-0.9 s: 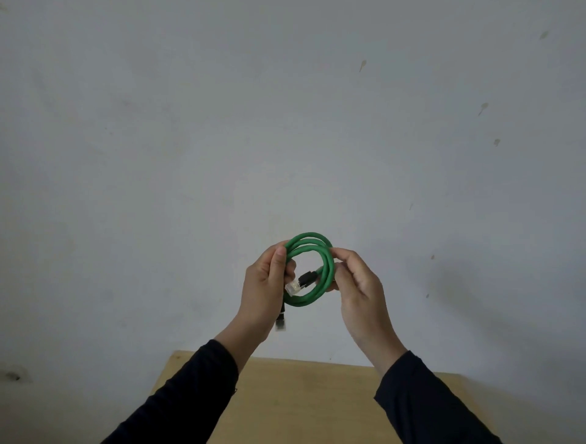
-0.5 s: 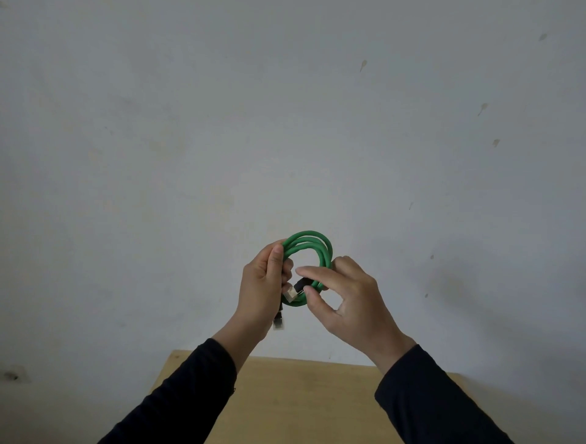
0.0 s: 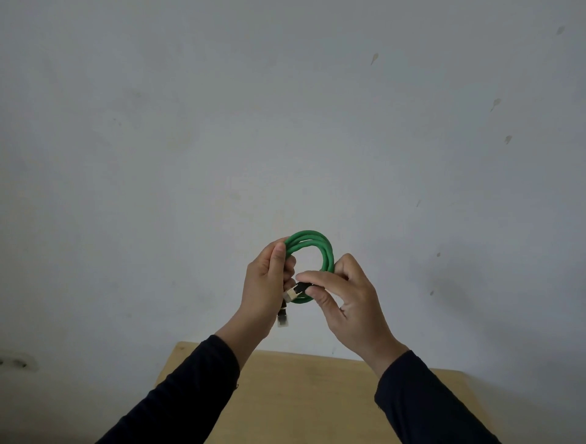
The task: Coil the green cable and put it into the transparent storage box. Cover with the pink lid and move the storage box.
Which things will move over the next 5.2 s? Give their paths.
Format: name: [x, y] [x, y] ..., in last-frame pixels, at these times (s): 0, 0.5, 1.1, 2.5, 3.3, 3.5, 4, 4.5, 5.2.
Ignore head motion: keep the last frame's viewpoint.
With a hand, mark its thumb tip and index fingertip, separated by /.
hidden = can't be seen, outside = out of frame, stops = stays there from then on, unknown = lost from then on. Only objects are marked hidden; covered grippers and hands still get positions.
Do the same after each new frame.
green cable: [308, 266] [310, 312] outside outside outside outside outside outside hidden
left hand: [280, 243]/[302, 242] [282, 294]/[302, 288] outside outside outside outside outside outside outside
right hand: [312, 277]/[300, 266] [324, 308]/[331, 273] outside outside outside outside outside outside outside

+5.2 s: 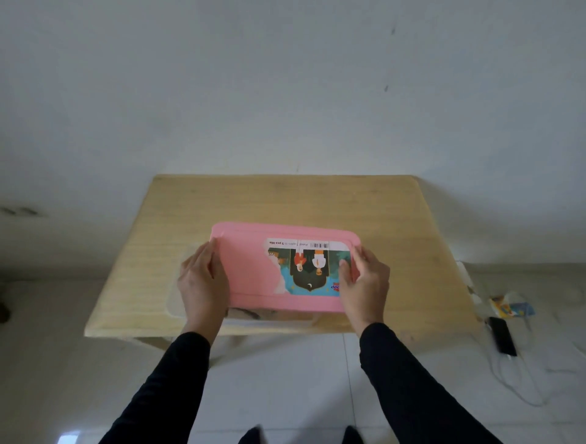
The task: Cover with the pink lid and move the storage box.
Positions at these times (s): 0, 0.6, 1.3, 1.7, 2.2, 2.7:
pink lid with sticker: [286, 267] [244, 284] [247, 282] [245, 283] [253, 240] [269, 178]
transparent storage box: [245, 293] hidden hidden hidden [254, 256] [272, 191]
left hand: [213, 251]/[214, 241] [175, 275]/[182, 265] [179, 272]/[184, 258] [179, 280]/[183, 260] [192, 243]/[194, 226] [221, 182]/[219, 172]
right hand: [344, 262]/[348, 243] [301, 276]/[307, 259] [306, 276]/[312, 259] [302, 291]/[307, 269] [305, 251]/[311, 232] [309, 182]/[314, 169]

